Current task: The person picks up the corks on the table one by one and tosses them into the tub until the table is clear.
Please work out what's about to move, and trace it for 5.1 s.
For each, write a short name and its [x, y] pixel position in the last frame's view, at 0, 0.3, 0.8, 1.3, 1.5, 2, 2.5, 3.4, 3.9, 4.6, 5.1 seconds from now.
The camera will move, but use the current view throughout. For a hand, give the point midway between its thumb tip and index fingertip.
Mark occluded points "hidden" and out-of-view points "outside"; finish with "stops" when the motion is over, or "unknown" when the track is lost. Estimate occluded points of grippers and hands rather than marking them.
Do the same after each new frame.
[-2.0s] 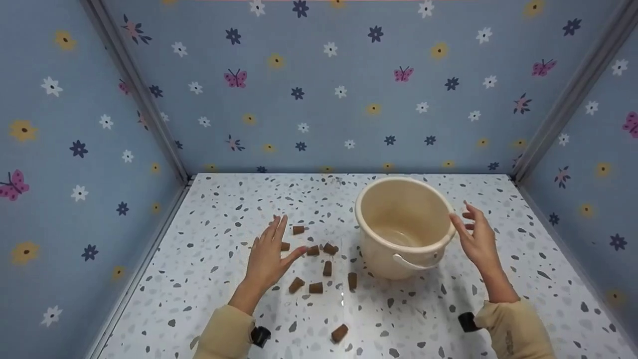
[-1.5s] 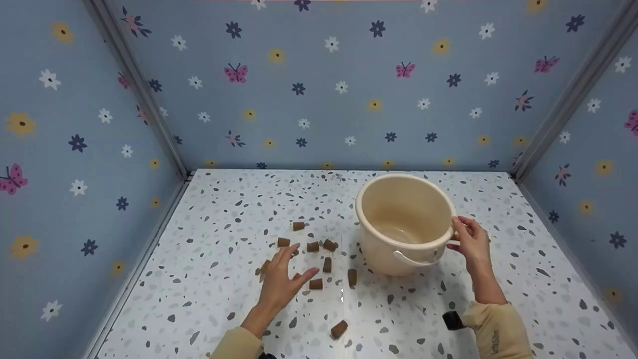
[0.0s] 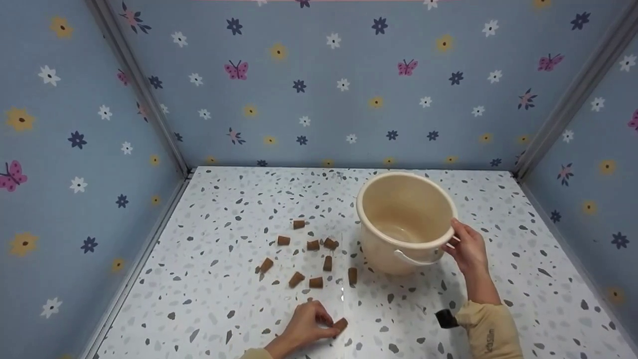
brown cork: [340, 325] [340, 326] [339, 317] [338, 293] [339, 282] [349, 256] [367, 230] [383, 226] [391, 225] stops
left hand: [330, 322] [330, 324] [330, 314] [328, 289] [329, 279] [339, 255] [356, 228] [376, 197] [363, 195] [338, 204] [315, 214]

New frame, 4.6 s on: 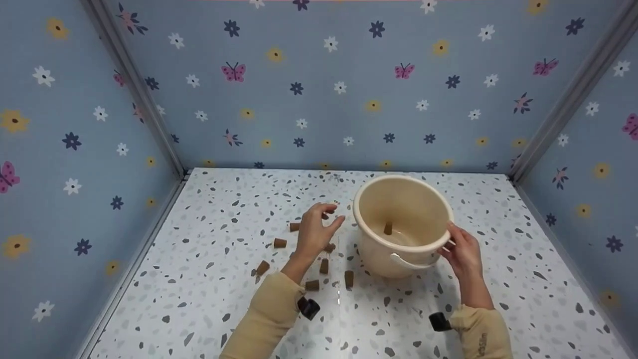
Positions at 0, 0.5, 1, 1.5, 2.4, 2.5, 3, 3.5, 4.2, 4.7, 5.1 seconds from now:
brown cork: [262, 268] [262, 268] hidden hidden [261, 267] [261, 267] [264, 261] [280, 241] [318, 218] [350, 203] [367, 207]
left hand: [335, 207] [311, 217] [285, 233] [265, 248] [256, 262] [256, 262] [259, 256] [274, 237] [313, 213] [345, 199] [362, 203]

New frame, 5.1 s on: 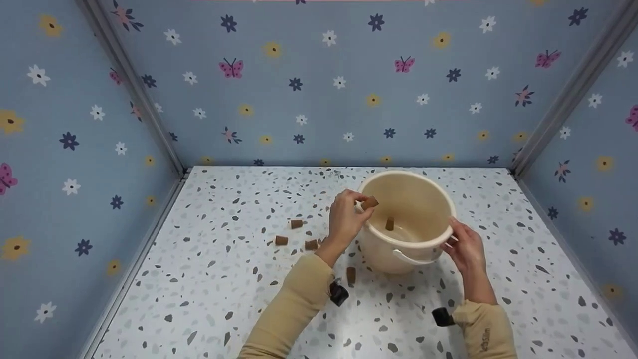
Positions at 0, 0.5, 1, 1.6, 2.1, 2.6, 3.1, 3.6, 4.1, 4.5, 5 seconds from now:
brown cork: [369, 203] [380, 224] hidden hidden hidden hidden hidden hidden hidden hidden hidden
brown cork: [295, 279] [295, 279] [295, 279] [295, 279] [295, 279] [295, 279] [295, 279] [295, 278] [295, 277] [298, 268] [308, 257]
left hand: [364, 199] [376, 197] [366, 200] [347, 218] [321, 238] [298, 254] [290, 269] [289, 274] [289, 272] [294, 262] [305, 251]

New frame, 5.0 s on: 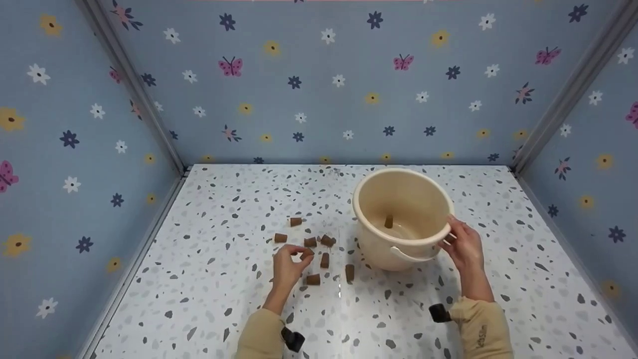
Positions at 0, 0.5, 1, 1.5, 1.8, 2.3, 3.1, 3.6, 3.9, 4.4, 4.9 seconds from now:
brown cork: [306, 254] [322, 234] [343, 215] [367, 201] [374, 200] hidden hidden hidden hidden hidden hidden
left hand: [303, 249] [320, 228] [340, 209] [362, 197] [372, 197] [375, 191] [357, 194] [334, 212] [325, 222] [313, 243] [309, 263]

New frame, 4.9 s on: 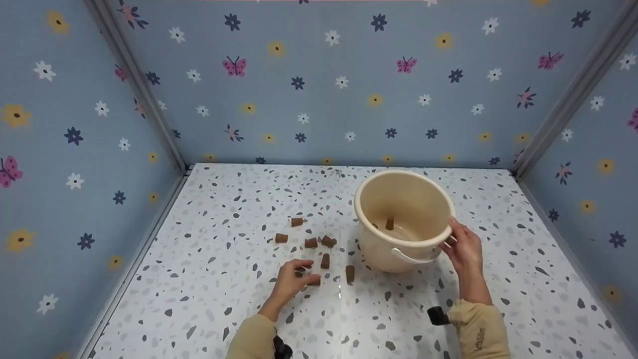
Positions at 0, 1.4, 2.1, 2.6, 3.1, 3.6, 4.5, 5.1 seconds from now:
brown cork: [314, 281] [313, 279] [321, 266] [332, 245] [350, 232] [367, 217] [386, 227] hidden
left hand: [309, 264] [309, 274] [316, 261] [328, 241] [345, 227] [362, 213] [385, 199] [371, 195]

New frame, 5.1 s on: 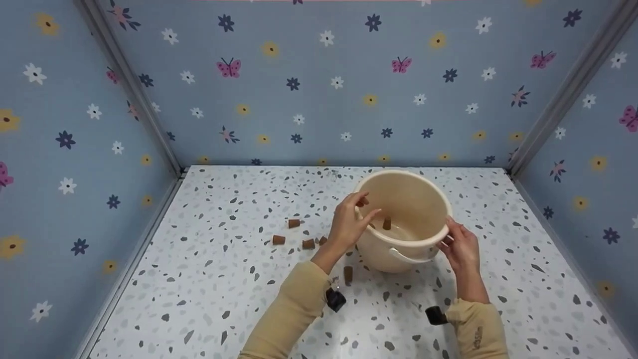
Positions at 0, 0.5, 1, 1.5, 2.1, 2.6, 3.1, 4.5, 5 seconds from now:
brown cork: [348, 273] [348, 273] [348, 273] [348, 273] [348, 273] [349, 274] [350, 273] [346, 253] [345, 237]
left hand: [368, 196] [350, 205] [343, 226] [342, 248] [343, 266] [344, 269] [344, 270] [340, 249] [339, 233]

